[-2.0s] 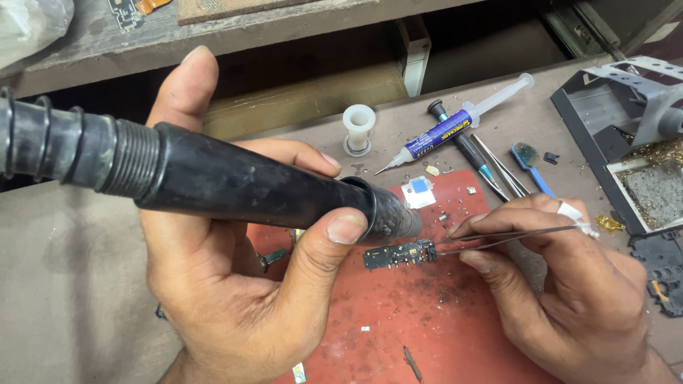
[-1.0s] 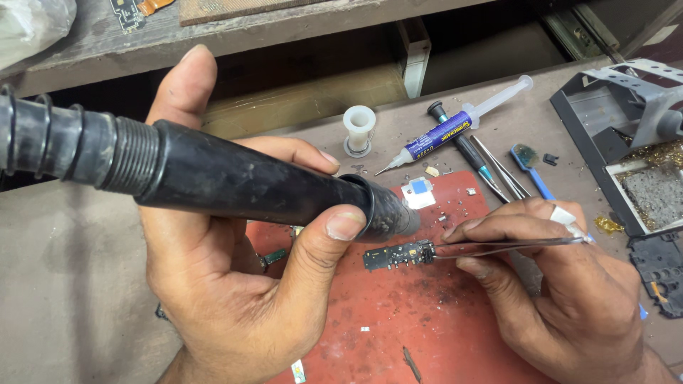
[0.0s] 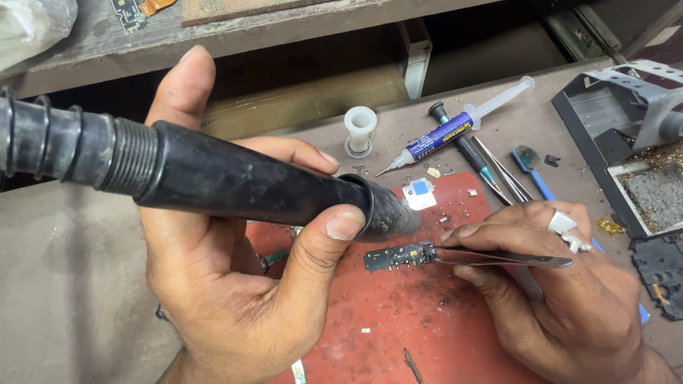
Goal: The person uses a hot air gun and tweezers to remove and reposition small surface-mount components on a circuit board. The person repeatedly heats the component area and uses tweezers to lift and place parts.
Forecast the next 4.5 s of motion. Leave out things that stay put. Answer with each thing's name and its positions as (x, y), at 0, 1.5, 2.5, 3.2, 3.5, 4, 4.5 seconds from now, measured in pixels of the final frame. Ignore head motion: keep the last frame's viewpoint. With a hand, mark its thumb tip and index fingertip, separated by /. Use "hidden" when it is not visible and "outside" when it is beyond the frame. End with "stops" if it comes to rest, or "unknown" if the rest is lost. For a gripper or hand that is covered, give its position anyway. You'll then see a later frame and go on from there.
metal tweezers: (505, 258) (505, 257) (507, 271) (513, 267) (532, 268) (507, 269) (509, 270)
left hand: (347, 201)/(232, 114) (350, 206)/(236, 120) (352, 203)/(246, 124) (351, 205)/(250, 120) (349, 204)/(254, 124) (344, 206)/(212, 95) (351, 202)/(234, 103)
right hand: (456, 263)/(467, 239) (457, 261)/(473, 239) (459, 265)/(479, 238) (465, 263)/(482, 227) (468, 264)/(490, 237) (459, 267)/(478, 248) (460, 266)/(479, 247)

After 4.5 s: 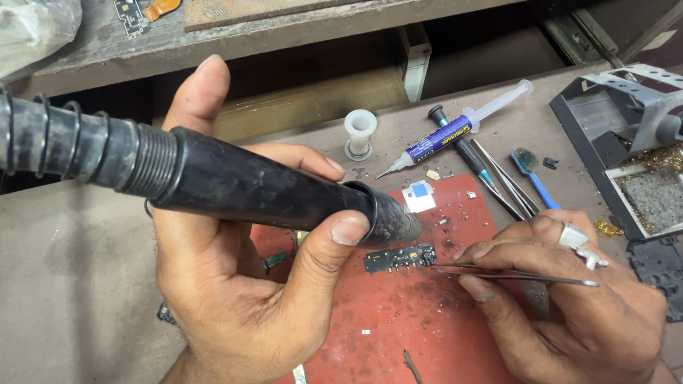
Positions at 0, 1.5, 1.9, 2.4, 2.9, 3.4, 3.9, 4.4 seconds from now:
metal tweezers: (514, 274) (512, 271) (512, 270) (533, 270) (514, 278) (528, 279) (511, 270) (517, 272)
left hand: (356, 206)/(238, 106) (357, 220)/(284, 164) (357, 220)/(289, 166) (356, 219)/(285, 167) (357, 222)/(278, 159) (354, 219)/(283, 168) (357, 220)/(278, 161) (357, 218)/(266, 152)
right hand: (464, 270)/(484, 251) (463, 267)/(479, 246) (463, 265)/(477, 245) (476, 263)/(494, 248) (463, 269)/(479, 255) (470, 268)/(490, 256) (465, 263)/(475, 244) (465, 271)/(485, 253)

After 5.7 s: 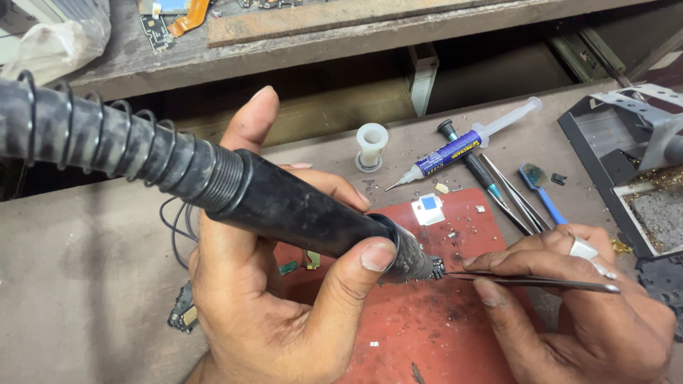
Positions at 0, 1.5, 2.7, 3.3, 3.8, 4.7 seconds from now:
left hand: (386, 238)/(312, 180) (380, 242)/(312, 180) (381, 235)/(320, 188) (382, 235)/(320, 186) (372, 237)/(315, 189) (383, 238)/(321, 189)
right hand: (478, 269)/(500, 257) (472, 283)/(494, 265) (479, 270)/(504, 257) (476, 271)/(498, 262) (479, 268)/(502, 255) (480, 273)/(499, 265)

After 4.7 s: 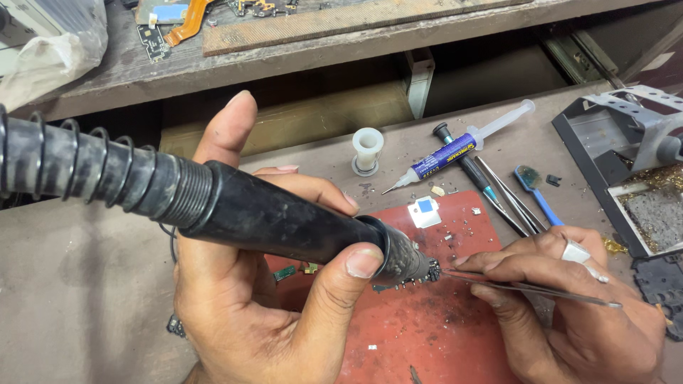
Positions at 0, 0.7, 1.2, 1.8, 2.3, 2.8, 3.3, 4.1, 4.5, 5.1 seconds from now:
black hot air gun: (282, 223) (288, 227) (291, 227) (291, 229) (291, 229) (292, 229) stops
left hand: (375, 246)/(312, 198) (380, 249)/(327, 207) (379, 250)/(322, 204) (382, 250)/(327, 215) (378, 251)/(327, 216) (379, 249)/(329, 214) (378, 252)/(323, 214) (380, 251)/(329, 216) (378, 252)/(327, 215) (382, 253)/(321, 209)

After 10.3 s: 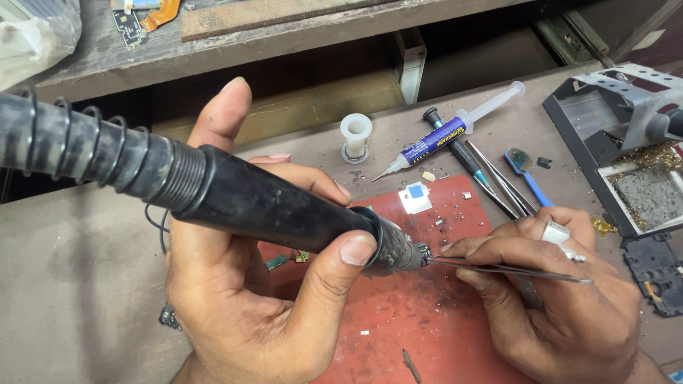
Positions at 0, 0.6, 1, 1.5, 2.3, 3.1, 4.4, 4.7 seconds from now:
left hand: (363, 231)/(309, 192) (362, 230)/(291, 173) (362, 231)/(283, 169) (359, 220)/(267, 153) (367, 227)/(285, 160) (363, 233)/(273, 170) (367, 230)/(295, 178) (368, 227)/(287, 170)

